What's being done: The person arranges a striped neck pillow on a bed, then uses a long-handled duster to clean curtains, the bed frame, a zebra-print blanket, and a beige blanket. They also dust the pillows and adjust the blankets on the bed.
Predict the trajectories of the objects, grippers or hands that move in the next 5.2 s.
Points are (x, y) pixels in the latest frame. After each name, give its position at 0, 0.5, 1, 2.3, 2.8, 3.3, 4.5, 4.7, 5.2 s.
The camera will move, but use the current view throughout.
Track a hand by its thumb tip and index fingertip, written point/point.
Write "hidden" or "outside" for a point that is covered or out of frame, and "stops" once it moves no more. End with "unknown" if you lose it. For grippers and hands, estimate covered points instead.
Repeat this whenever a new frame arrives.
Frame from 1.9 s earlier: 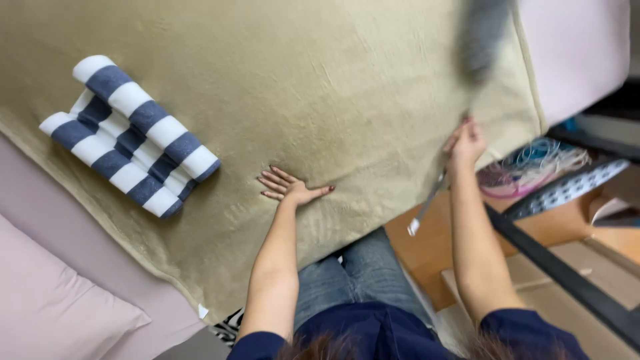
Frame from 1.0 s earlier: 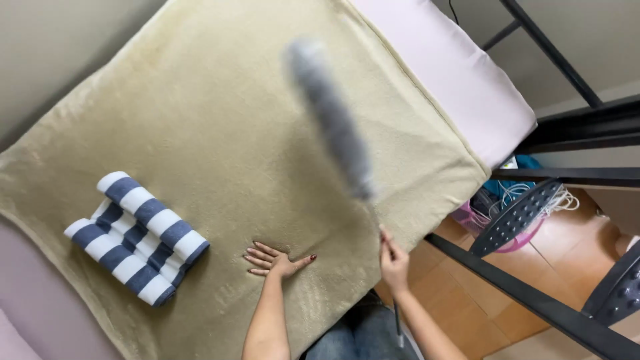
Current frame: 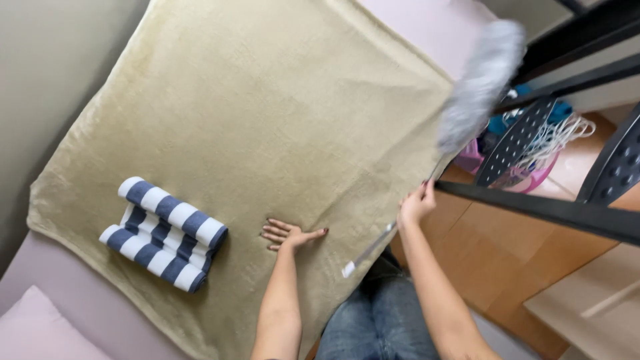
grey fluffy long-handled duster: (461, 122) (392, 116) (356, 128) (359, 130) (302, 149) (336, 68) (312, 44) (277, 91) (231, 75)
left hand: (325, 228)/(268, 218) (324, 232)/(267, 219) (325, 232)/(268, 220) (316, 224)/(268, 224) (309, 198)/(270, 203) (339, 192)/(286, 173) (341, 191)/(288, 175) (341, 194)/(290, 178) (343, 193)/(294, 178)
right hand: (418, 185)/(423, 175) (412, 176)/(412, 166) (405, 185)/(404, 175) (403, 172)/(397, 174) (373, 161)/(364, 157) (375, 118)/(370, 125) (360, 89)/(354, 83) (353, 87)/(343, 87) (312, 65)/(296, 60)

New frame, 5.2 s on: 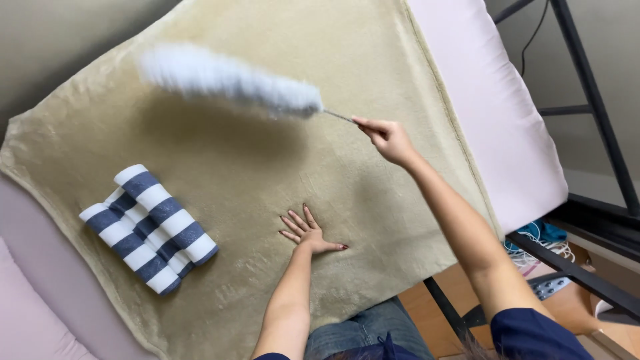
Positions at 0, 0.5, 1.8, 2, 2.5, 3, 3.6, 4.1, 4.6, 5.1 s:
grey fluffy long-handled duster: (285, 97) (310, 75) (384, 189) (305, 240) (407, 214) (213, 312) outside outside outside outside
left hand: (346, 247)/(302, 207) (349, 246)/(306, 206) (290, 279)/(239, 281) (269, 304)/(220, 305) (268, 313)/(223, 309) outside outside outside outside outside
right hand: (375, 125)/(361, 112) (354, 139)/(345, 123) (398, 255)/(394, 243) (365, 288)/(359, 278) (416, 274)/(419, 257) (287, 349)/(275, 340) outside outside outside outside

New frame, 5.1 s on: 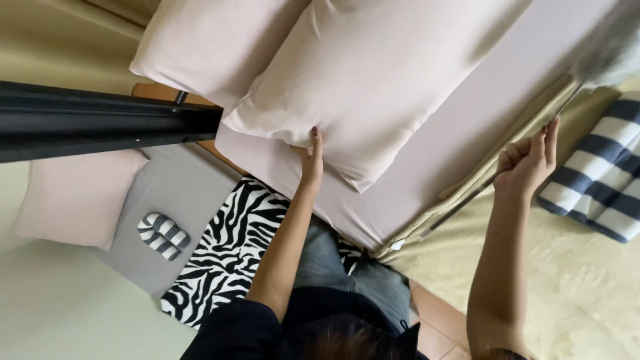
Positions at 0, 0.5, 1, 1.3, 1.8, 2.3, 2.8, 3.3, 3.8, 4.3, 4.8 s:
grey fluffy long-handled duster: (604, 60) (437, 7) (305, 81) outside (406, 131) (307, 115) (209, 99) (383, 177) (396, 135) (463, 119) (447, 125)
left hand: (318, 132)/(289, 137) (268, 107)/(269, 103) (271, 112)/(275, 108) (246, 94)/(218, 108) (203, 63)/(209, 91) (201, 81)/(206, 85) (203, 90)/(205, 86) (197, 88)/(201, 88) (196, 87)/(202, 91) (263, 66)/(238, 45) (299, 62)/(269, 39)
right hand: (534, 134)/(549, 115) (467, 98)/(463, 80) (407, 122)/(397, 108) (450, 37)/(451, 10) outside (463, 12)/(452, 13) (320, 132)/(308, 116) (386, 67)/(382, 73) (486, 40)/(473, 28) (432, 148)/(444, 136) (398, 168)/(411, 156)

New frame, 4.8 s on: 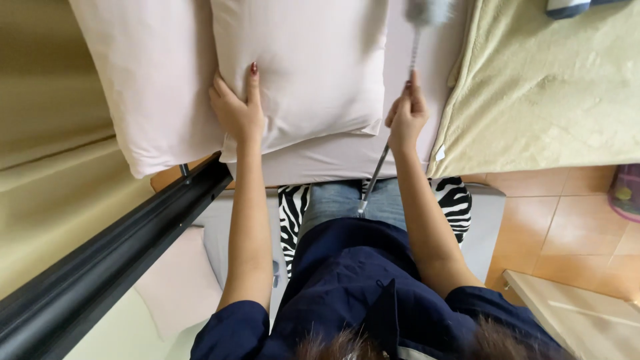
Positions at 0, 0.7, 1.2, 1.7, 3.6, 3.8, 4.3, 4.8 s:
grey fluffy long-handled duster: (422, 18) (418, 21) outside (437, 64) outside stops
blue and white striped rolled neck pillow: (578, 7) (578, 7) (578, 7) (578, 7) outside outside (578, 1) outside
left hand: (257, 70)/(220, 71) (252, 73)/(199, 69) (247, 75)/(212, 67) (241, 78)/(211, 70) outside outside (544, 9)/outside (545, 7)/outside
right hand: (404, 90)/(408, 71) (414, 86)/(416, 70) (395, 56)/(397, 43) outside unknown

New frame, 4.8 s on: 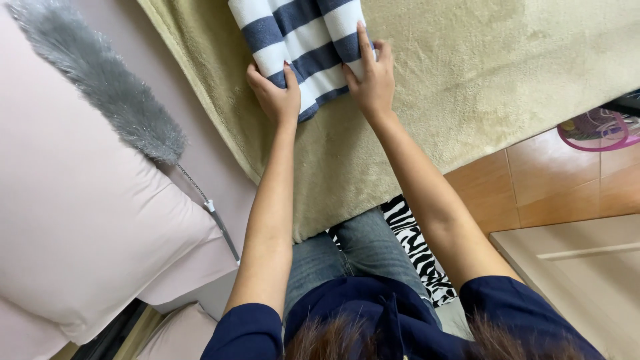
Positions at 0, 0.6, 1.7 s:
blue and white striped rolled neck pillow: (303, 45) (299, 47) (331, 64)
left hand: (285, 64)/(251, 57) (298, 70)/(251, 72) (246, 203)/(215, 200)
right hand: (346, 66)/(363, 23) (338, 61)/(373, 17) (276, 225)/(275, 214)

